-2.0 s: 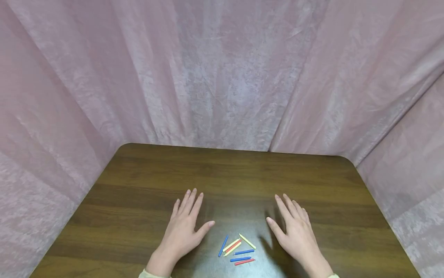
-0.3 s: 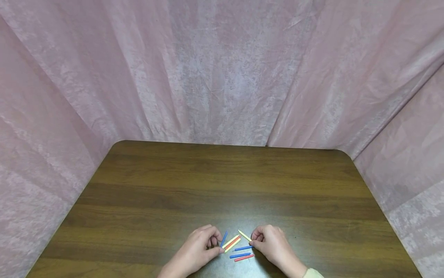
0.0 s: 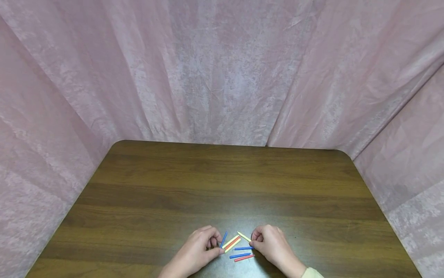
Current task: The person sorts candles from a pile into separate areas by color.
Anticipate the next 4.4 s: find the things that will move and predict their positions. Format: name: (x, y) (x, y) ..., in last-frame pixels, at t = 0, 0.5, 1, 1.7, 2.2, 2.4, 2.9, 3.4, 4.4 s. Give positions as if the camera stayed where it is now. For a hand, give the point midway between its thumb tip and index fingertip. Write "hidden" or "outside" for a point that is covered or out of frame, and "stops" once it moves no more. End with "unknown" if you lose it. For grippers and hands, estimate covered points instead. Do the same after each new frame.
yellow candle: (246, 237) (245, 236) (246, 231) (245, 225) (242, 215) (240, 214) (238, 209) stops
right hand: (249, 242) (251, 240) (251, 235) (250, 225) (248, 214) (246, 212) (243, 208) stops

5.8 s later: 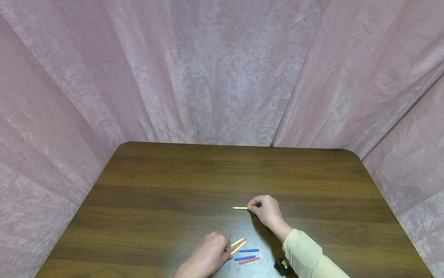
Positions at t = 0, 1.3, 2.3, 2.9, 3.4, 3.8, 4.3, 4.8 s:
yellow candle: (239, 248) (241, 252) (238, 244) (238, 238) (237, 234) (234, 230) (234, 226) (234, 222)
left hand: (228, 256) (227, 254) (225, 244) (226, 240) (224, 237) (222, 233) (222, 228) (223, 223)
right hand: (246, 207) (246, 208) (247, 207) (248, 208) (248, 214) (248, 219) (246, 225) (244, 231)

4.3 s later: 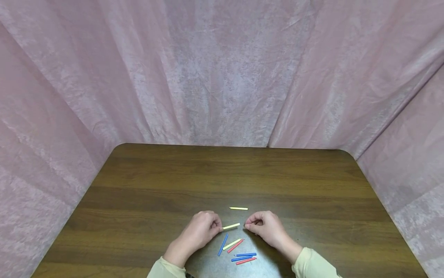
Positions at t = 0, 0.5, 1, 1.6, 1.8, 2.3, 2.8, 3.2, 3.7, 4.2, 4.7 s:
yellow candle: (231, 226) (231, 222) (234, 219) (236, 216) (236, 215) (238, 213) stops
left hand: (219, 228) (220, 224) (222, 220) (224, 216) (225, 215) (227, 213) (227, 212) stops
right hand: (243, 225) (241, 231) (238, 235) (237, 235) (236, 236) (235, 236) (235, 237) stops

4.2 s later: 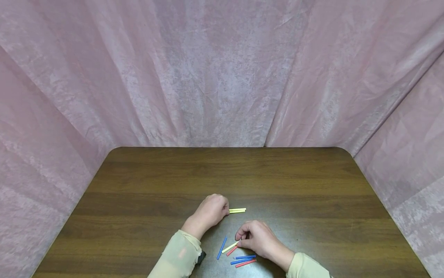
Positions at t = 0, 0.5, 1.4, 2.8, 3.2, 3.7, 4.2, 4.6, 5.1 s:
yellow candle: (231, 246) (231, 247) (231, 247) (231, 240) (234, 235) (237, 228) (236, 224) (236, 220) (237, 214)
left hand: (224, 212) (223, 211) (224, 212) (221, 227) (223, 232) (224, 236) (223, 241) (223, 244) (223, 246)
right hand: (235, 242) (235, 242) (236, 243) (237, 237) (240, 232) (244, 226) (242, 222) (243, 218) (244, 213)

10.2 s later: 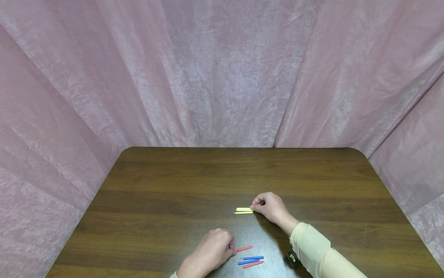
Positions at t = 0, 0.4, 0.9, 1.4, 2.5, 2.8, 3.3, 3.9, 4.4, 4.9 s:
red candle: (243, 249) (244, 249) (245, 249) (243, 247) (232, 232) (229, 230) (225, 228) (223, 224) stops
left hand: (228, 249) (228, 249) (229, 249) (229, 247) (219, 233) (217, 231) (214, 228) (211, 225) stops
right hand: (250, 207) (251, 207) (251, 206) (250, 206) (250, 222) (251, 227) (252, 235) (256, 246) (258, 256) (258, 260)

